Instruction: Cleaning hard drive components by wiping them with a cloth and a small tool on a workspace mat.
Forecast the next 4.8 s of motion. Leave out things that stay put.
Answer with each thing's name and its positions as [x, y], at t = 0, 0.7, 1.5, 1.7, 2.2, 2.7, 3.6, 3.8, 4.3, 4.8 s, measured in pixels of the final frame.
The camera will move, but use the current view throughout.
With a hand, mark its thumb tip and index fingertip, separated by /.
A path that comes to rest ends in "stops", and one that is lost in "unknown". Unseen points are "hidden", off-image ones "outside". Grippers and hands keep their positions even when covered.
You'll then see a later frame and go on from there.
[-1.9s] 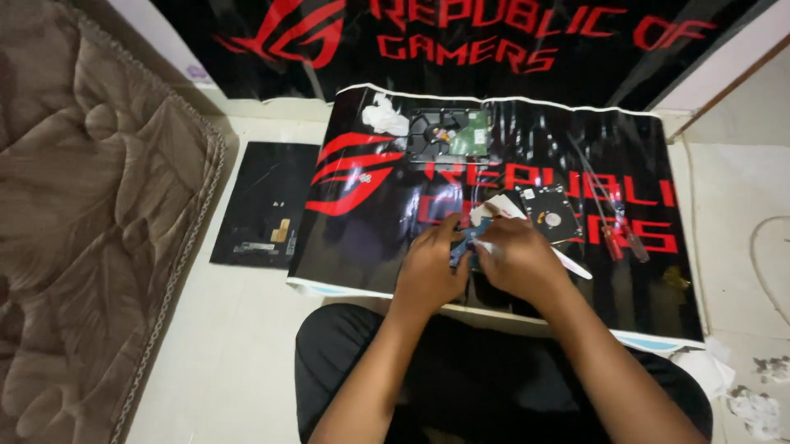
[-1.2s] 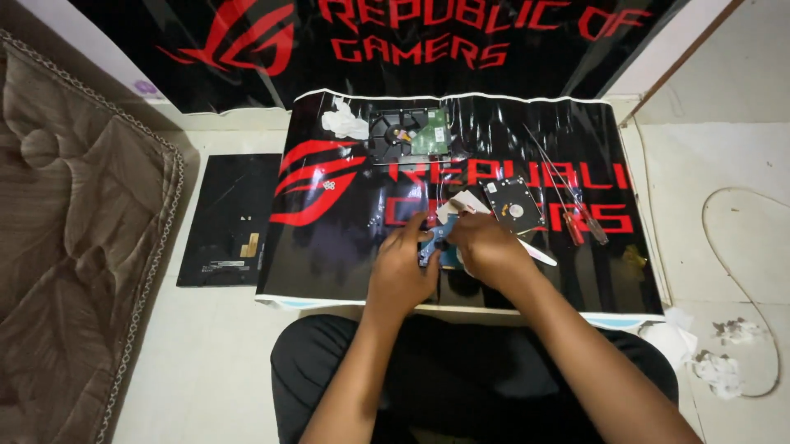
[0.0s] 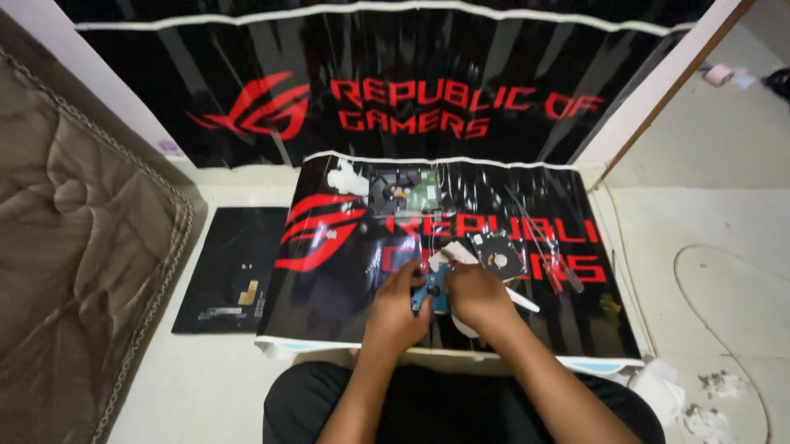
blue-green circuit board: [432, 291] [426, 296] [431, 291] [431, 293] [435, 293] [430, 282] [426, 280] [426, 277] [427, 281] [423, 275]
white wiping tissue: [463, 324] [462, 323] [457, 318] [458, 320] [463, 321] [457, 322] [448, 331] [446, 331] [451, 326] [445, 300]
left hand: [428, 303]/[420, 265] [427, 305]/[419, 269] [426, 303]/[417, 269] [426, 300]/[419, 269] [431, 308]/[424, 274] [428, 298]/[418, 278] [427, 297]/[416, 282] [427, 297]/[417, 281] [428, 297]/[419, 280] [427, 297]/[418, 275]
right hand: [456, 293]/[454, 292] [447, 289]/[441, 292] [450, 291]/[445, 290] [450, 293]/[443, 292] [454, 284]/[450, 283] [445, 298]/[445, 296] [440, 306]/[438, 303] [439, 309]/[437, 302] [444, 299]/[439, 300] [438, 279]/[434, 275]

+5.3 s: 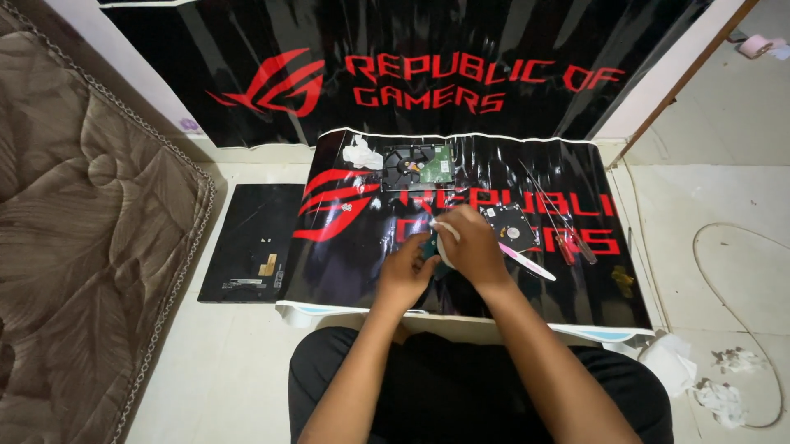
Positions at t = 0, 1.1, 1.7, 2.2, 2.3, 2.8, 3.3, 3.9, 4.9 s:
blue-green circuit board: [431, 245] [442, 242] [427, 256] [432, 265] [431, 266] [428, 258] [425, 251] [425, 256] [423, 257]
white wiping tissue: [444, 245] [468, 261] [466, 283] [454, 281] [452, 281] [464, 280] [450, 284] [450, 281] [450, 278]
left hand: [436, 261]/[429, 240] [440, 260]/[433, 234] [428, 249]/[421, 245] [419, 243]/[432, 249] [418, 242]/[433, 249] [413, 242]/[421, 235] [418, 247]/[421, 258] [422, 251]/[424, 265] [422, 249]/[427, 261]
right hand: [435, 228]/[434, 222] [456, 234]/[458, 230] [454, 261]/[457, 257] [445, 262]/[442, 258] [444, 262]/[440, 258] [449, 251]/[451, 246] [443, 257]/[446, 254] [443, 262]/[439, 256] [443, 258]/[438, 255]

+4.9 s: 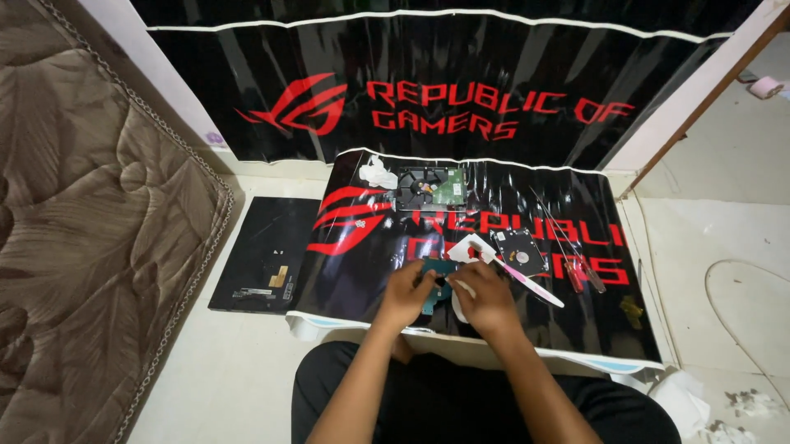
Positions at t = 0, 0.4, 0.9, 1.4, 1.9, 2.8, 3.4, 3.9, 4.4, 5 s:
blue-green circuit board: [433, 281] [438, 284] [445, 286] [444, 289] [443, 287] [446, 287] [448, 285] [447, 285] [442, 269] [459, 288]
white wiping tissue: [459, 303] [461, 308] [463, 312] [469, 301] [464, 297] [471, 293] [476, 290] [475, 290] [500, 301] [503, 304]
left hand: [432, 274]/[437, 286] [435, 275]/[437, 289] [438, 280]/[442, 289] [439, 282]/[441, 293] [440, 282]/[439, 295] [444, 286]/[447, 289] [443, 283]/[446, 293] [441, 282]/[444, 290] [445, 279]/[442, 278] [451, 285]/[463, 280]
right hand: [453, 283]/[448, 280] [456, 289]/[453, 285] [459, 292]/[454, 289] [464, 284]/[460, 280] [458, 283]/[455, 282] [462, 277]/[455, 273] [471, 271]/[468, 269] [472, 274]/[466, 270] [490, 281]/[492, 276] [495, 285]/[494, 278]

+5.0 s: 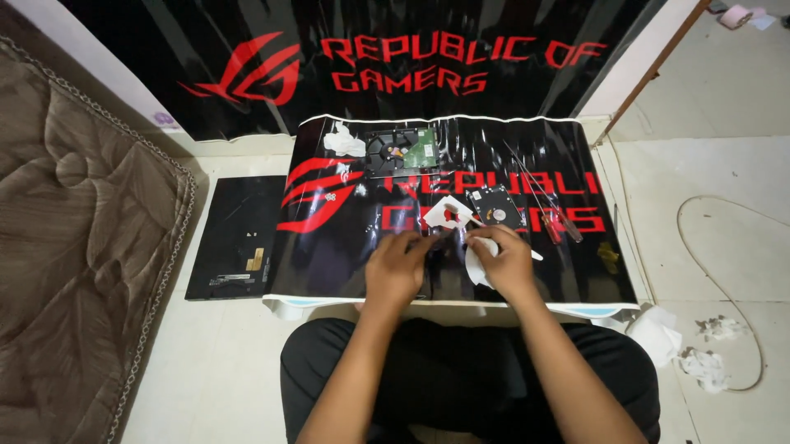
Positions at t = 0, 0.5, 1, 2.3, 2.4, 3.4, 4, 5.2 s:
white wiping tissue: [479, 261] [482, 259] [469, 272] hidden hidden [463, 285] stops
left hand: [424, 248]/[436, 241] [439, 271]/[434, 234] stops
right hand: [469, 243]/[468, 237] [474, 241]/[473, 233] [463, 252]/[458, 248] [460, 246]/[454, 246] [461, 251]/[454, 251] [461, 255]/[457, 258] [463, 245]/[456, 249] [465, 250]/[456, 256]

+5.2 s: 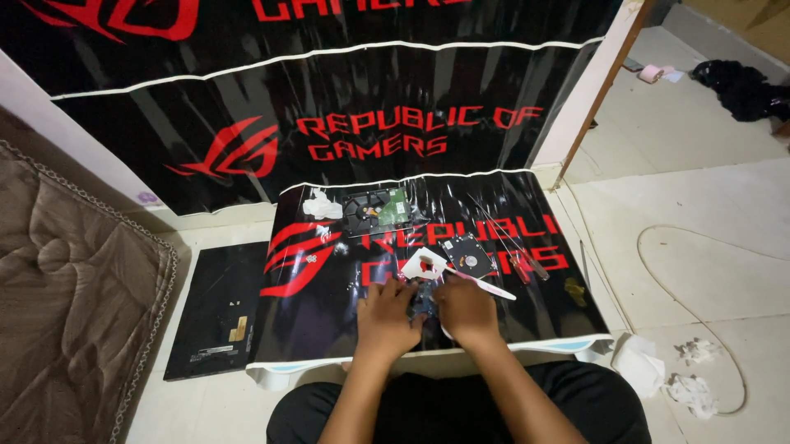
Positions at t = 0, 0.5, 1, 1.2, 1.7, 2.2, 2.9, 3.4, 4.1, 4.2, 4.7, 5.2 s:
pink and white toothbrush: [479, 284] [479, 284] [479, 284] [479, 284] [479, 284] [479, 284] [479, 284] [479, 284] [479, 284] [479, 284] [479, 284] [456, 275]
right hand: [444, 299]/[437, 306] [442, 291]/[431, 295] [439, 293]/[436, 289] [439, 288]/[437, 288] [439, 290]/[435, 290] [443, 292]/[436, 290] [442, 296]/[432, 295] [444, 294]/[436, 294] [443, 298]/[435, 298] [445, 303]/[436, 303] [445, 299]/[438, 301] [473, 288]/[467, 282]

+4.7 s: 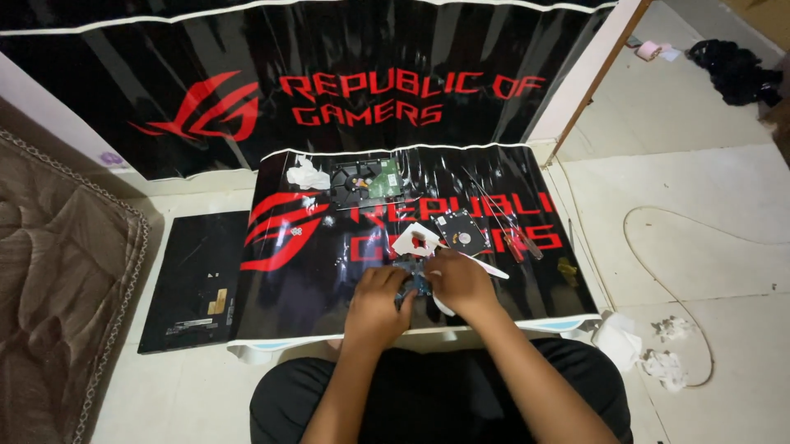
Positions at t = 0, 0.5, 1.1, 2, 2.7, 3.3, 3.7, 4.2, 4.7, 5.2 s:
pink and white toothbrush: [476, 263] [457, 256] [533, 214] [526, 224] stops
small laptop hard drive: [462, 234] [462, 234] [462, 234] [452, 224] [434, 208] stops
white pad with a hole: [416, 242] [416, 242] [416, 242] [416, 242] [416, 242] [416, 242] [416, 242] [413, 240] [432, 261] [499, 283]
right hand: [435, 277]/[427, 279] [464, 267]/[458, 261] [541, 232]/[544, 228] [448, 251]/[472, 216] [453, 206]/[451, 211] [437, 230]/[455, 205] [444, 223]/[461, 204] [443, 250]/[431, 239] [455, 283]/[456, 276] [522, 307]/[519, 300]

